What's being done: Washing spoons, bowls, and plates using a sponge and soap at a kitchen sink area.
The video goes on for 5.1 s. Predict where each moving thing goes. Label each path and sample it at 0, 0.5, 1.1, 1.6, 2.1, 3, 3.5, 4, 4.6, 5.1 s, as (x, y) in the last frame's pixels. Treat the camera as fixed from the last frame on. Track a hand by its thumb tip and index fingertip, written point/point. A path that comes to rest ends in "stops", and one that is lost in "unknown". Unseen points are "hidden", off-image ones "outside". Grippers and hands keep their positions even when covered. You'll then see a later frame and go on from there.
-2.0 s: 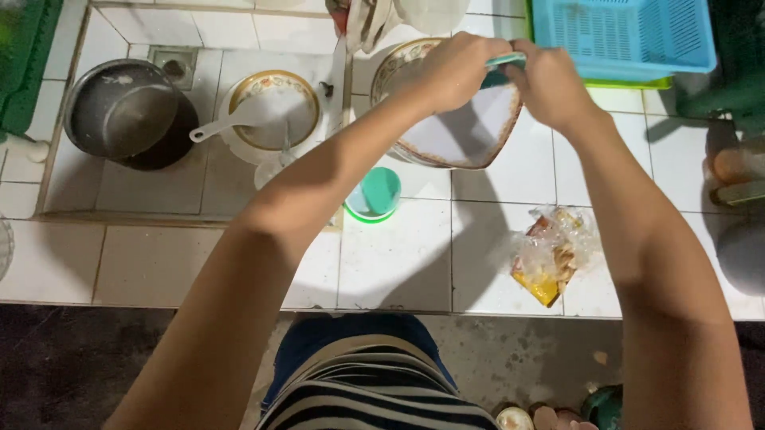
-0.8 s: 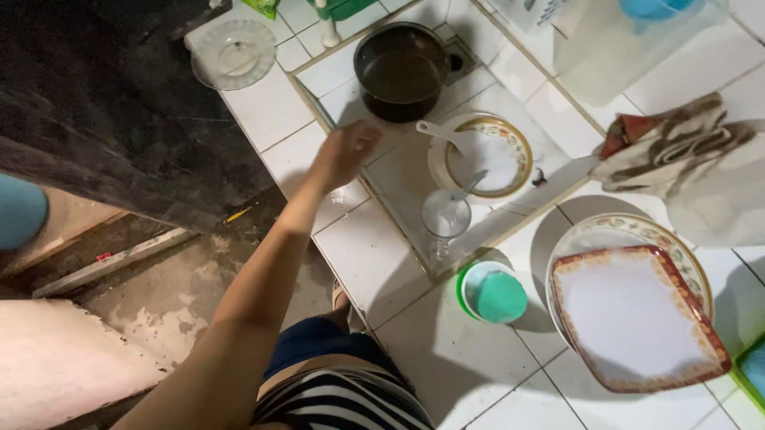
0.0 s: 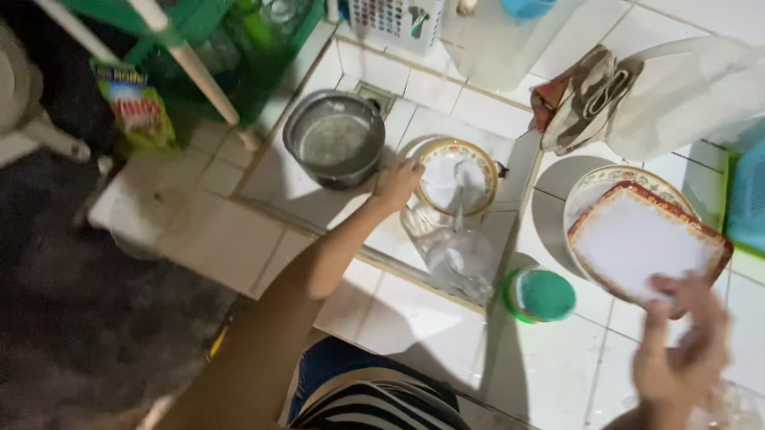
white plastic rice paddle: (435, 177) (406, 135) (433, 99) (425, 100) (432, 92) (442, 91) (441, 96) (462, 79) (439, 95) (463, 72)
left hand: (412, 178)/(420, 167) (391, 161)/(402, 167) (416, 124)/(423, 140) (417, 128)/(422, 142) (418, 127)/(416, 124) (426, 144)/(423, 137) (427, 131)/(426, 140) (434, 102)/(439, 99) (430, 109)/(435, 124) (435, 112)/(441, 125)
right hand: (655, 303)/(668, 296) (432, 270)/(433, 255) (434, 231)/(427, 213) (422, 56)/(442, 57) (441, 82)/(458, 57) (406, 126)/(423, 78) (446, 95)/(446, 72) (459, 71)/(470, 47) (449, 25)/(453, 42) (446, 94)/(428, 112)

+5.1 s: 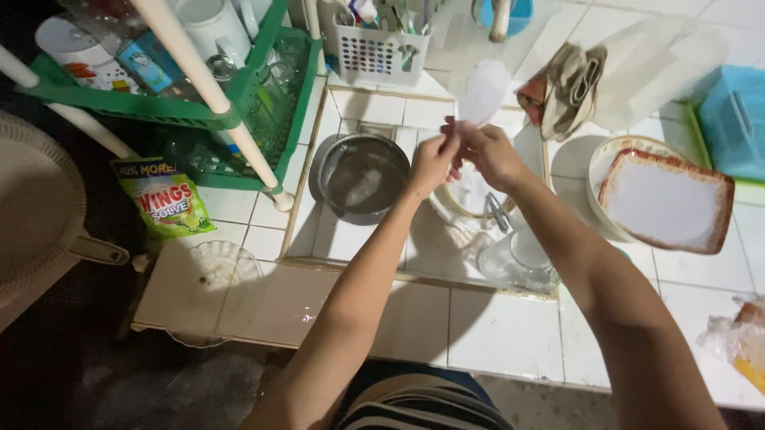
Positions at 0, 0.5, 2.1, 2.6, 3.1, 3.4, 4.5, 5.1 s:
white plastic rice paddle: (479, 99) (418, 161) hidden hidden hidden hidden hidden hidden
bunch of metal spoons: (498, 214) (498, 214) (498, 214) (498, 214) (498, 214) (498, 214) (438, 164) (445, 129)
small gold-rimmed floral bowl: (477, 192) (477, 192) (477, 192) (477, 192) (477, 192) (477, 192) (477, 192) (466, 154)
left hand: (458, 140)/(464, 150) (395, 186)/(401, 190) (331, 249)/(339, 248) (326, 250)/(332, 253) (378, 220)/(384, 227) (412, 213)/(415, 216) (426, 188)/(412, 168) (429, 155)/(420, 152)
right hand: (469, 121)/(451, 141) (455, 168)/(434, 142) unknown

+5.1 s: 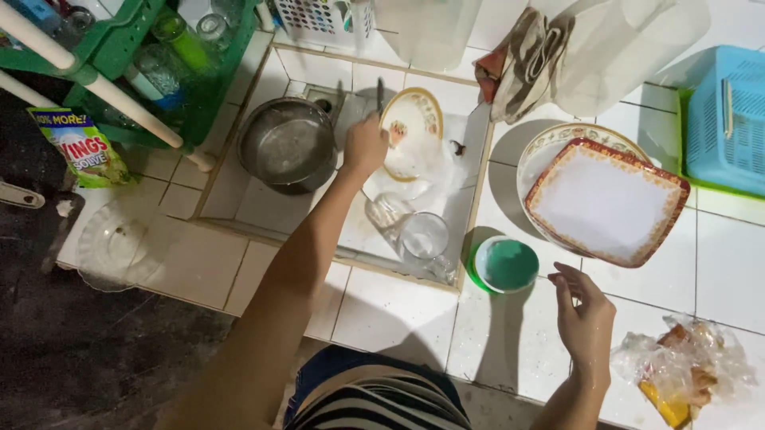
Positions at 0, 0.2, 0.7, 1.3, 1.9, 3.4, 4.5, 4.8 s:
bunch of metal spoons: (380, 105) (404, 96) (359, 144) (334, 118) (283, 59) (343, 58) (311, 52) (313, 56)
small gold-rimmed floral bowl: (411, 134) (425, 117) (406, 158) (417, 144) stops
left hand: (384, 129)/(376, 126) (400, 117)/(392, 113) (378, 144)/(368, 164) (360, 116)/(361, 105) (336, 79)/(334, 85) (383, 76)/(387, 87) (352, 72)/(353, 89) (357, 76)/(357, 90)
right hand: (558, 276)/(557, 264) (560, 280)/(561, 267) (556, 284)/(557, 270) (444, 146)/(434, 129) (340, 41)/(336, 48) (391, 52)/(396, 63) (360, 68)/(363, 79) (367, 52)/(364, 73)

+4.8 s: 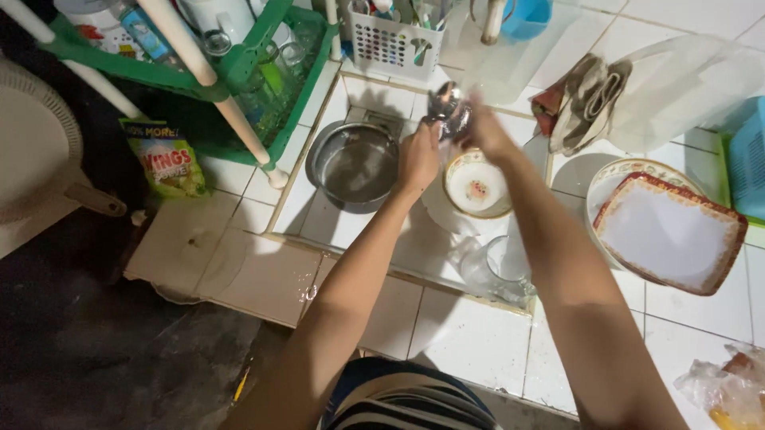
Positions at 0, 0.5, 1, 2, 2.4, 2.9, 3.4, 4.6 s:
bunch of metal spoons: (446, 111) (459, 121) (457, 106) (463, 128) (461, 121) (459, 125) (444, 88) (433, 124)
left hand: (438, 123)/(432, 136) (446, 130)/(443, 140) (438, 132)/(433, 123) (452, 146)/(438, 146) (451, 135)/(446, 137) (445, 136)/(439, 134) (442, 110)/(434, 112) (417, 132)/(417, 141)
right hand: (457, 104)/(451, 122) (453, 115)/(450, 112) (440, 111)/(465, 115) (478, 73)/(476, 80) (467, 99)/(462, 113) (454, 85)/(461, 105) (468, 92)/(457, 120) (429, 101)/(423, 105)

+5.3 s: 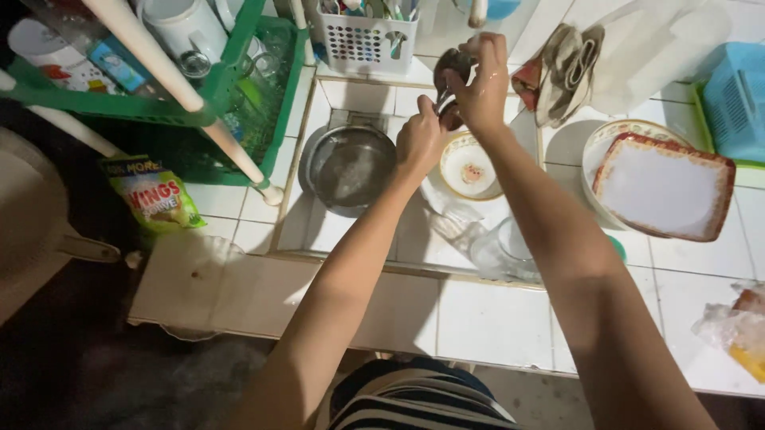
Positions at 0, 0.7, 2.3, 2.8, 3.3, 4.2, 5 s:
small gold-rimmed floral bowl: (472, 167) (472, 167) (472, 167) (472, 167) (472, 167) (427, 144) (407, 117)
left hand: (450, 115)/(426, 108) (485, 143)/(442, 106) (344, 188)/(350, 184) (337, 209)/(341, 201) (398, 199)/(395, 196) (405, 149)/(408, 139) (366, 148)/(382, 126)
right hand: (445, 72)/(461, 46) (473, 35)/(452, 41) unknown

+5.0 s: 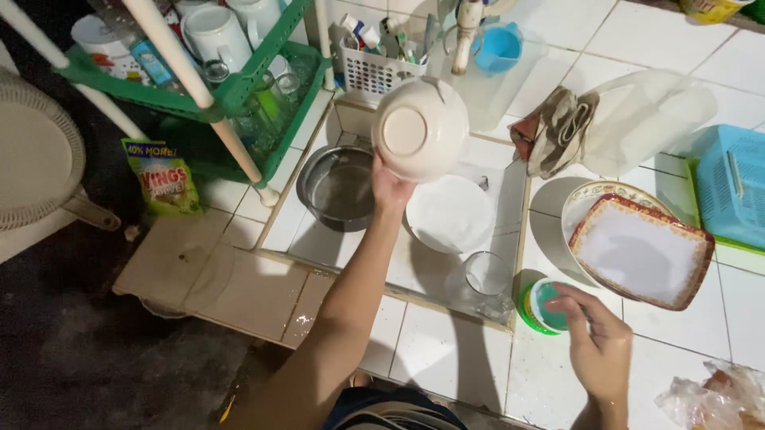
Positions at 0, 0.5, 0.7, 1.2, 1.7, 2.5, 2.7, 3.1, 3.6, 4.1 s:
small gold-rimmed floral bowl: (420, 129) (448, 137) (434, 126) (443, 146) (435, 136) (446, 148) (475, 140) (489, 140) (477, 136) (491, 122)
left hand: (376, 148)/(394, 132) (403, 145)/(422, 134) (407, 143)/(429, 140) (416, 124)/(437, 125) (409, 125)/(429, 126) (413, 135)/(428, 139) (430, 130)/(444, 133) (441, 129)/(456, 139) (413, 122)/(448, 131) (438, 90)/(468, 110)
right hand: (566, 300)/(558, 287) (514, 155)/(521, 131) (470, 106)/(469, 127) (441, 157)/(444, 162) (428, 150)/(450, 111) (445, 185)/(438, 170) (423, 174)/(426, 161) (437, 175)/(443, 151) (499, 158)/(488, 138) (508, 141)/(499, 108)

